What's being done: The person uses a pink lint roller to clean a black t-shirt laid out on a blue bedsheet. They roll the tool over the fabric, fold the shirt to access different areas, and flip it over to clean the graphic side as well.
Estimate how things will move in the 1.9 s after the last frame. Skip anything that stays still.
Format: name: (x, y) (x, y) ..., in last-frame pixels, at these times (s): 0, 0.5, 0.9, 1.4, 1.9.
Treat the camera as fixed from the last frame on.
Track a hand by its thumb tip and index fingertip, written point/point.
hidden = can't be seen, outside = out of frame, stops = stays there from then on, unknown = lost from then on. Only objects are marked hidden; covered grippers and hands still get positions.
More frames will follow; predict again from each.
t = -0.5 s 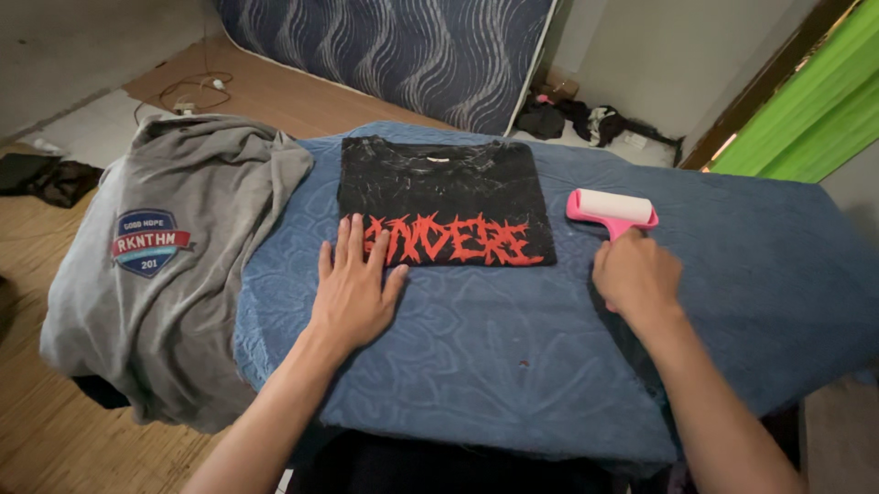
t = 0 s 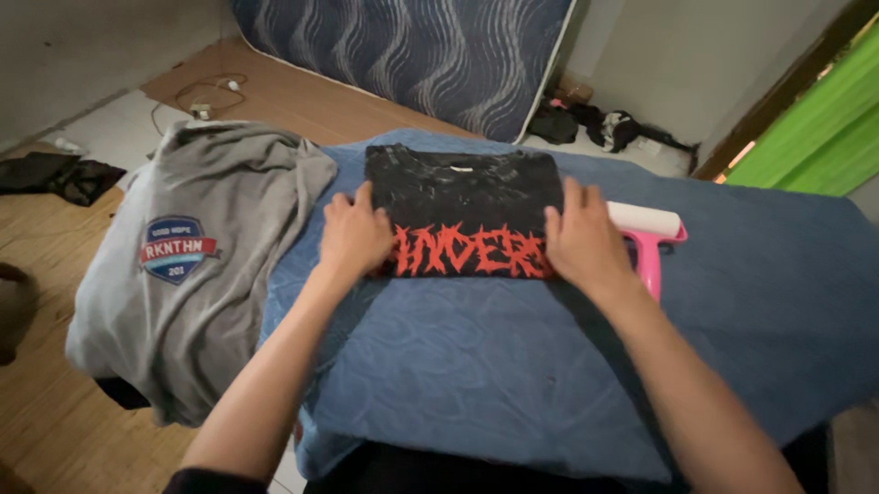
black t-shirt with red lettering: (461, 214) (468, 208) (468, 207) (496, 185) (676, 208)
left hand: (382, 212)/(362, 182) (394, 192)/(383, 162) (390, 184)/(400, 158) (423, 164)/(420, 115) (603, 162)/(613, 93)
right hand: (548, 211)/(567, 180) (523, 190)/(546, 166) (531, 188)/(534, 159) (561, 185)/(579, 131) (746, 226)/(815, 171)

